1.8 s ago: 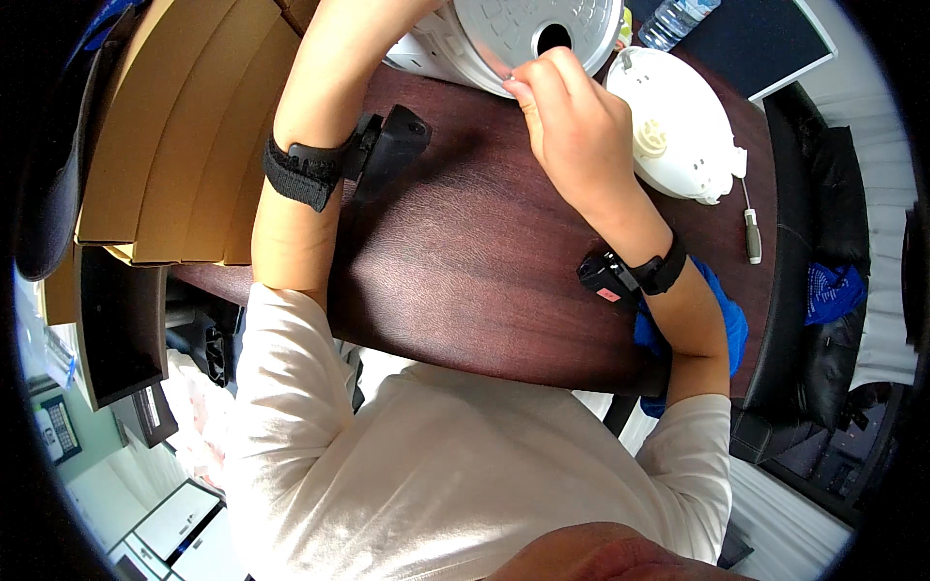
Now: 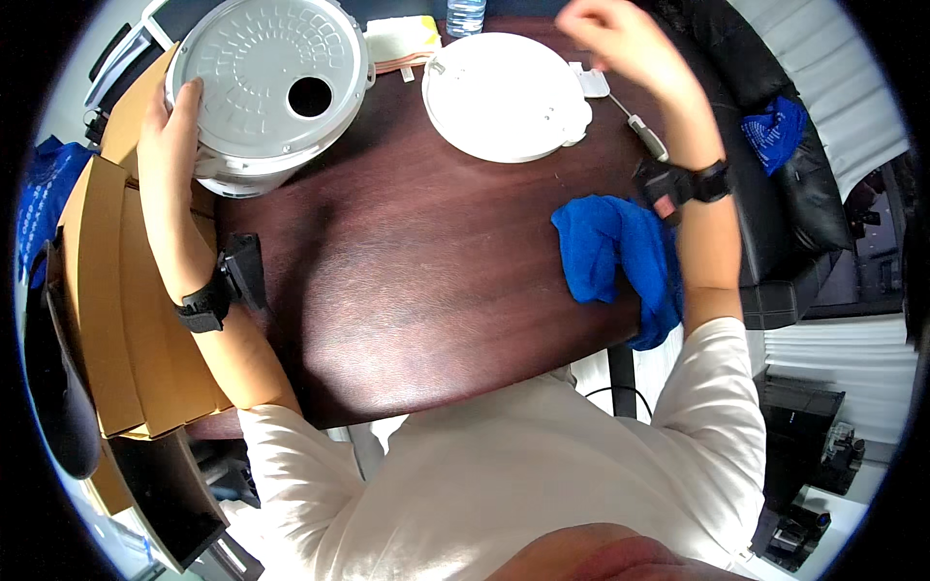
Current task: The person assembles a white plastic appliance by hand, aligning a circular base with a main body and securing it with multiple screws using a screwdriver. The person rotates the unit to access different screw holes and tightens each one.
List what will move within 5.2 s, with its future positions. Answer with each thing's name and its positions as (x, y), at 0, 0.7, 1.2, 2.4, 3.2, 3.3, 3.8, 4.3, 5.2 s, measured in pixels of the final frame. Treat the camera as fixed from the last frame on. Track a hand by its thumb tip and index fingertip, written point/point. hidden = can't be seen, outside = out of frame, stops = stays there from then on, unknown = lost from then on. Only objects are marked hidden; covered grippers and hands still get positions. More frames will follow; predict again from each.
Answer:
white appliance body with round metal base: (269, 90) (272, 99) (275, 103) (272, 106) (285, 99) (273, 103) (281, 111) (290, 110) (282, 109)
small metal screw: hidden hidden hidden hidden (371, 104) (353, 112) (363, 111) stops
left hand: (188, 89)/(182, 80) (195, 81)/(187, 75) (195, 80)/(190, 73) (192, 78)/(193, 73) (187, 85)/(195, 73) (187, 86)/(195, 72) (198, 78)/(205, 46) (202, 74)/(209, 41) (206, 72)/(212, 45)
right hand: (538, 31)/(540, 35) (601, 91)/(607, 88) (609, 91)/(616, 87) (611, 91)/(616, 90) (374, 104)/(365, 106) (362, 110)/(354, 110) (366, 113)/(361, 111) (369, 112)/(371, 111) (362, 114)/(376, 106)

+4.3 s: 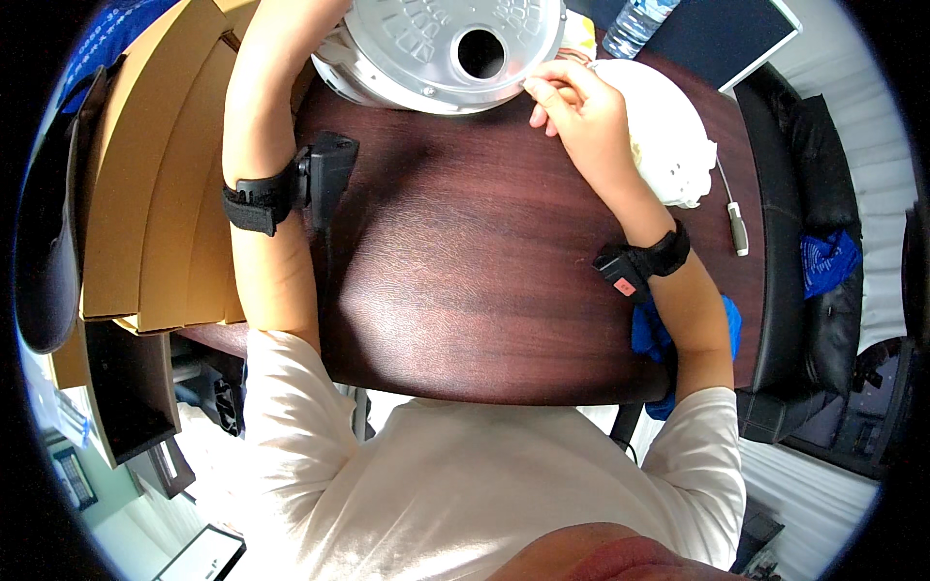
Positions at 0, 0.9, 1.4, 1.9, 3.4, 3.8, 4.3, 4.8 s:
right hand: (521, 83)/(522, 83) (515, 83)/(531, 81) (517, 91)/(534, 84) (532, 93)/(547, 81) (529, 100)/(546, 90) stops

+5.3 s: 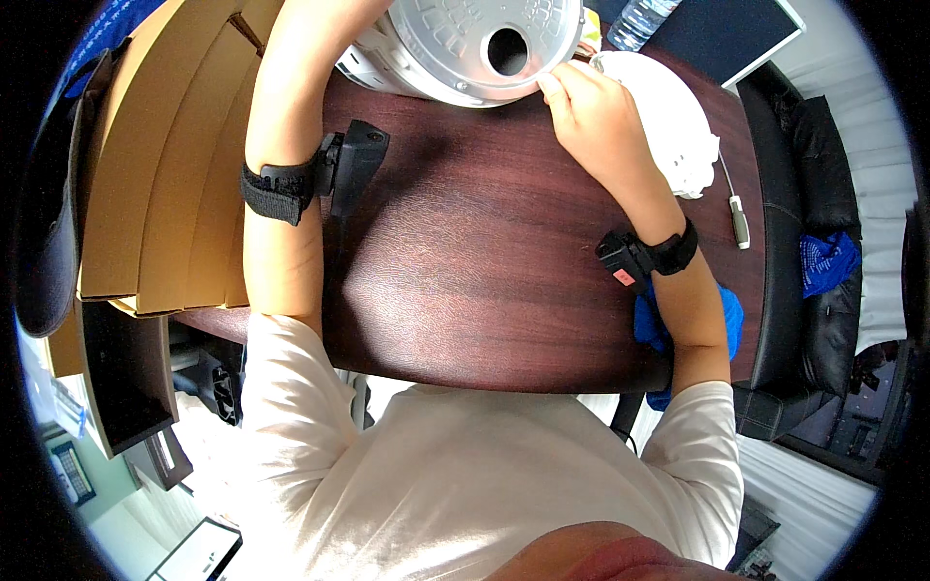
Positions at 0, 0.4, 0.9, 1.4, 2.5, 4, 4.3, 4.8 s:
white appliance body with round metal base: (468, 38) (466, 35) (465, 37) (471, 39) (461, 1) (491, 29) stops
gray-handled screwdriver: (735, 203) (735, 203) (735, 203) (735, 203) (735, 202) (606, 179) (608, 180) (620, 173)
right hand: (540, 80)/(549, 84) (545, 88)/(557, 78) (540, 81)/(554, 74) (537, 77)/(550, 82) (726, 219)/(745, 213) (629, 204)/(629, 176) (629, 202)/(627, 177) (646, 181)/(642, 183)

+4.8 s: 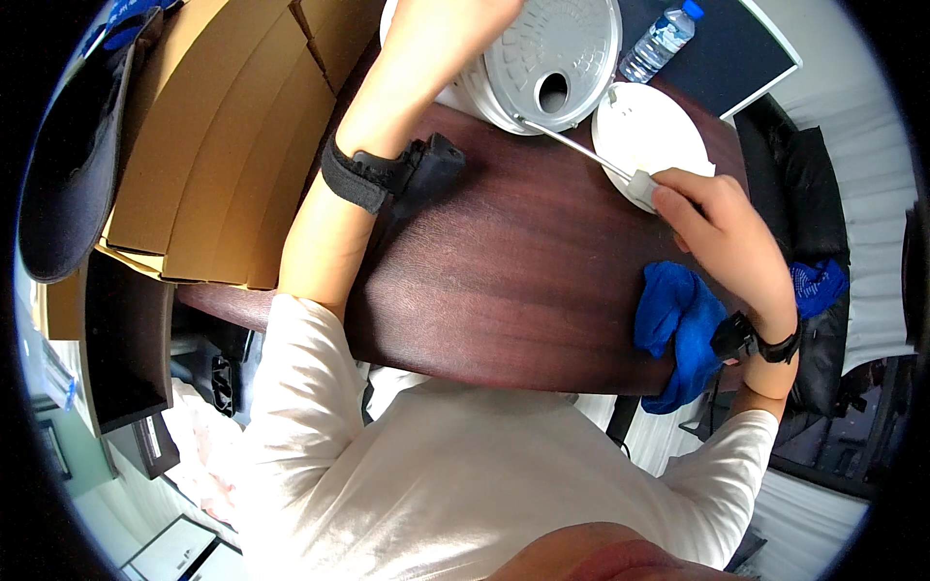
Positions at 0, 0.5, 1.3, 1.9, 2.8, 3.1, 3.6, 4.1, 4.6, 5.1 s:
white appliance body with round metal base: (535, 57) (528, 46) (523, 39) (522, 41) (567, 111) (573, 119) (571, 127) (591, 123) (613, 124) (639, 120)
gray-handled screwdriver: (636, 184) (645, 144) (646, 148) (625, 164) (637, 255) (642, 254) (659, 248) (687, 248) (706, 255) (706, 252)
left hand: outside outside outside outside (592, 40)/(623, 8) (620, 65)/(655, 43) (614, 147)/(621, 15) (627, 130)/(628, 53) (577, 160)/(601, 51) (637, 151)/(686, 90)
right hand: (655, 194)/(650, 197) (653, 138)/(655, 134) (642, 154)/(657, 140) (634, 182)/(641, 174) (641, 276)/(649, 244) (646, 274)/(653, 241) (661, 266)/(670, 239) (685, 265)/(696, 241) (701, 271)/(711, 249) (701, 272)/(712, 248)

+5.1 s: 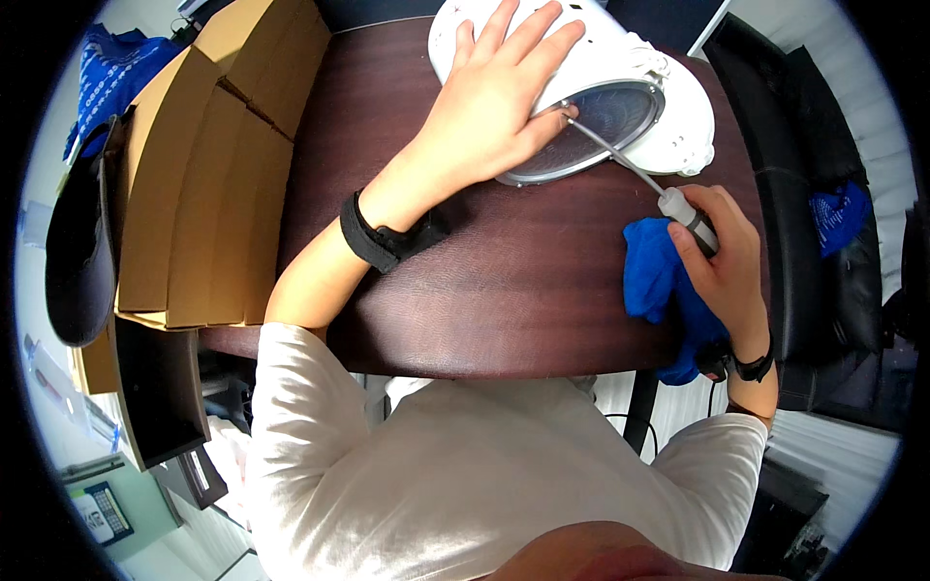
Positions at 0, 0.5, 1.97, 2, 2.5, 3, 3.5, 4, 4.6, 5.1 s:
gray-handled screwdriver: (670, 200) (692, 208) (705, 196) (710, 199) (667, 235) (710, 213) (706, 206) (709, 206) (690, 221) (662, 245)
left hand: (563, 111)/(587, 28) (559, 111)/(576, 24) (566, 104)/(584, 20) (566, 104)/(584, 20) (577, 103)/(584, 21) (586, 103)/(608, 28) (583, 103)/(609, 26) (584, 103)/(607, 26) (587, 100)/(603, 27) (580, 103)/(595, 25)
right hand: (675, 224)/(682, 194) (693, 231)/(703, 191) (707, 222)/(715, 184) (708, 223)/(716, 185) (668, 259)/(649, 248) (706, 234)/(716, 200) (704, 230)/(713, 191) (707, 229)/(716, 193) (686, 241)/(689, 218) (679, 249)/(636, 266)

